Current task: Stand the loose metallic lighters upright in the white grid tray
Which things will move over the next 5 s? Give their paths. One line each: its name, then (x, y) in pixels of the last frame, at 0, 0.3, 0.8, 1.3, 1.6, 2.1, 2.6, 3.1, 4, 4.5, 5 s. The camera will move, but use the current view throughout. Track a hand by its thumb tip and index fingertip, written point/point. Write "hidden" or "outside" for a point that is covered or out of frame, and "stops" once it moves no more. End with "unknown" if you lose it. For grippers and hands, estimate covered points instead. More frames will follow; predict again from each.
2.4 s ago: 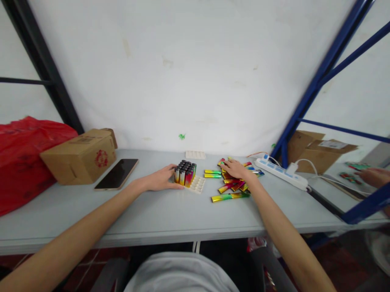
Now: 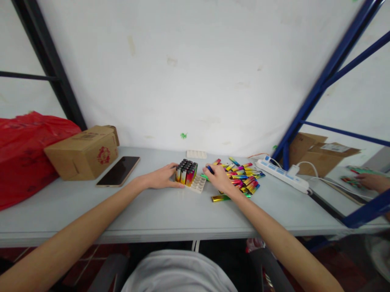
blue and gold lighter: (210, 170) (205, 168) (201, 171) stops
green and gold lighter: hidden hidden hidden hidden (211, 173) (211, 163) (215, 163) (212, 166) (214, 167) (208, 167) (201, 174)
right hand: (203, 169)/(209, 176) (201, 166)/(203, 173) (199, 169)/(203, 174) (200, 175)/(203, 175) (209, 182)/(211, 179) (210, 165)/(211, 162) (211, 159)/(215, 160) (208, 157)/(212, 171) (211, 157)/(217, 171) (204, 165)/(206, 170) (199, 171)/(203, 173)

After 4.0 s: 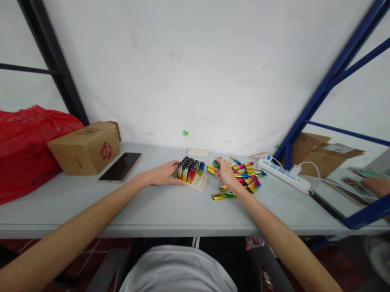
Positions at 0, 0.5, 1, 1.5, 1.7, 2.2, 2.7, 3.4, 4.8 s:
green and gold lighter: (216, 165) (210, 165) (202, 171) stops
green and gold lighter: hidden hidden hidden hidden hidden (215, 172) (214, 169) (219, 161) (200, 173)
right hand: (213, 155)/(218, 169) (206, 162)/(208, 168) (200, 169)/(205, 171) (201, 169)/(208, 175) (202, 170)/(207, 174) (215, 167)/(215, 167) (211, 175)/(213, 174) (217, 152)/(214, 160) (200, 169)/(209, 176)

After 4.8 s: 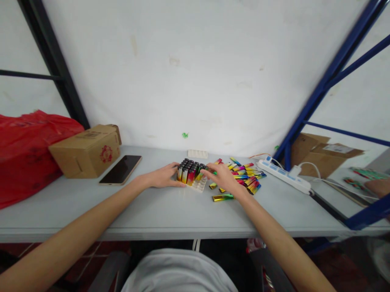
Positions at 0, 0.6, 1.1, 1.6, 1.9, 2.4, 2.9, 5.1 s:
blue and gold lighter: hidden hidden (214, 170) (216, 166) (217, 166) (216, 165) (199, 177) (198, 177)
right hand: (200, 171)/(209, 178) (211, 176)/(211, 176) (213, 172)/(213, 170) (213, 160)/(212, 169) (208, 163)/(219, 172) (209, 163)/(213, 169) (199, 173)/(209, 181) (219, 177)/(215, 164)

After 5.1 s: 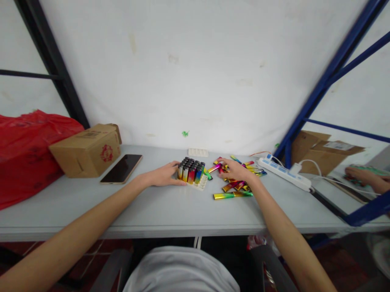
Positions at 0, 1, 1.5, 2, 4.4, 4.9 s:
red and gold lighter: (223, 169) (217, 163) (217, 166) (206, 173) (197, 178) (197, 178)
right hand: (219, 175)/(216, 162) (210, 159)/(217, 169) (209, 164)/(218, 172) (204, 166)/(210, 174) (210, 156)/(218, 168) (205, 163)/(213, 171)

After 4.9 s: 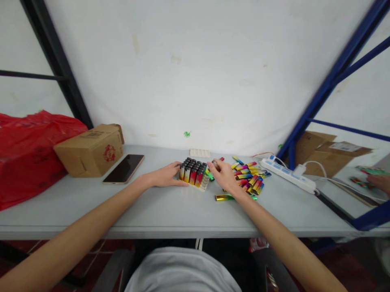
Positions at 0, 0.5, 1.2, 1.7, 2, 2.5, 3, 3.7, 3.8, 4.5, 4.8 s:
gold metallic lighter: (216, 165) (213, 171) (208, 172) (208, 172) (208, 172) (208, 172) (208, 172) hidden hidden hidden hidden
green and gold lighter: (210, 175) (210, 175) (212, 176) (216, 169) (225, 160) (224, 163) (223, 161) (208, 173) stops
right hand: (207, 163)/(215, 172) (210, 162)/(215, 170) (210, 179)/(211, 176) (219, 171)/(218, 169) (226, 150)/(226, 153) (215, 159)/(223, 170) (216, 157)/(217, 164) (204, 172)/(205, 171) (204, 173)/(205, 172) (205, 173)/(208, 167) (220, 160)/(218, 156)

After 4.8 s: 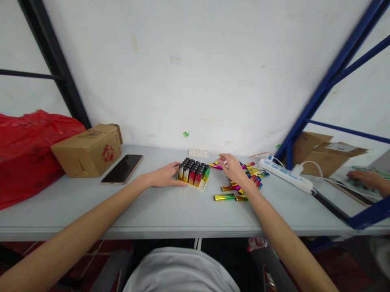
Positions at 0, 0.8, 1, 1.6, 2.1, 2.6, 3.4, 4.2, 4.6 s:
magenta and gold lighter: (215, 166) (219, 169) (221, 160) (219, 160) (219, 166) (212, 171) (205, 178) stops
green and gold lighter: (243, 198) (243, 198) (243, 198) (243, 198) (243, 198) (243, 198) (243, 198) (243, 198) (255, 184)
right hand: (218, 160)/(216, 156) (216, 171)/(214, 170) (218, 161)/(218, 159) (216, 155)/(214, 163) (216, 156)/(220, 169) (208, 163)/(212, 168) (203, 174)/(206, 173) (249, 200)/(245, 196) (252, 186)/(251, 184)

